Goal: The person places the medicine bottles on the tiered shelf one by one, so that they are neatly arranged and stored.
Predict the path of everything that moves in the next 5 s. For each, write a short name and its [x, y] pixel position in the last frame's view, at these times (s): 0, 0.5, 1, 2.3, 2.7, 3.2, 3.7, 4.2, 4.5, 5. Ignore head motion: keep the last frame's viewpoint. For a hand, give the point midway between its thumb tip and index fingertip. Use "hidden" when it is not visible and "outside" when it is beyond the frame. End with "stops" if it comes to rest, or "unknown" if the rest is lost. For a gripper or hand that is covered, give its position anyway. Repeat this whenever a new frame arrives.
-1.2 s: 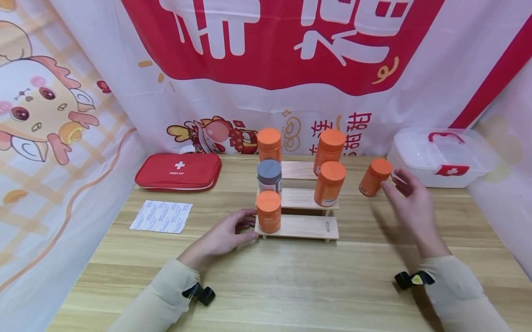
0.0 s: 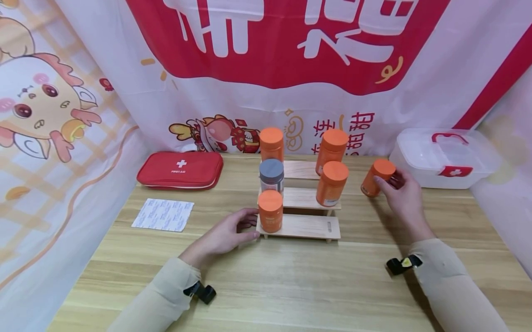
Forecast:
orange medicine bottle: [378, 178] [378, 178] [378, 180] [382, 186] [382, 192] [376, 202] [360, 210] [344, 214] [336, 215] [331, 215]
right hand: [378, 170] [378, 170] [379, 170] [387, 178] [386, 188] [380, 199] [364, 208] [346, 210] [337, 210] [331, 209]

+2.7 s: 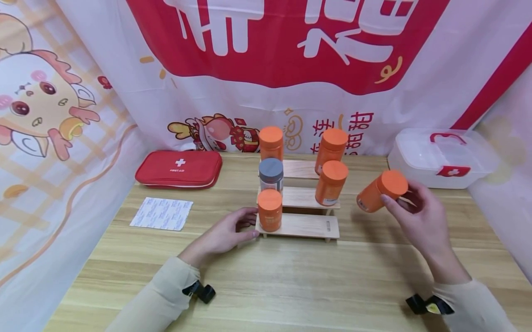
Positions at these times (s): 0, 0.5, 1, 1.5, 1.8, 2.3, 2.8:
orange medicine bottle: [382, 192] [375, 202] [360, 209] [344, 213] [335, 214] [330, 214] [330, 214]
right hand: [385, 187] [379, 198] [363, 207] [345, 209] [336, 209] [330, 208] [330, 207]

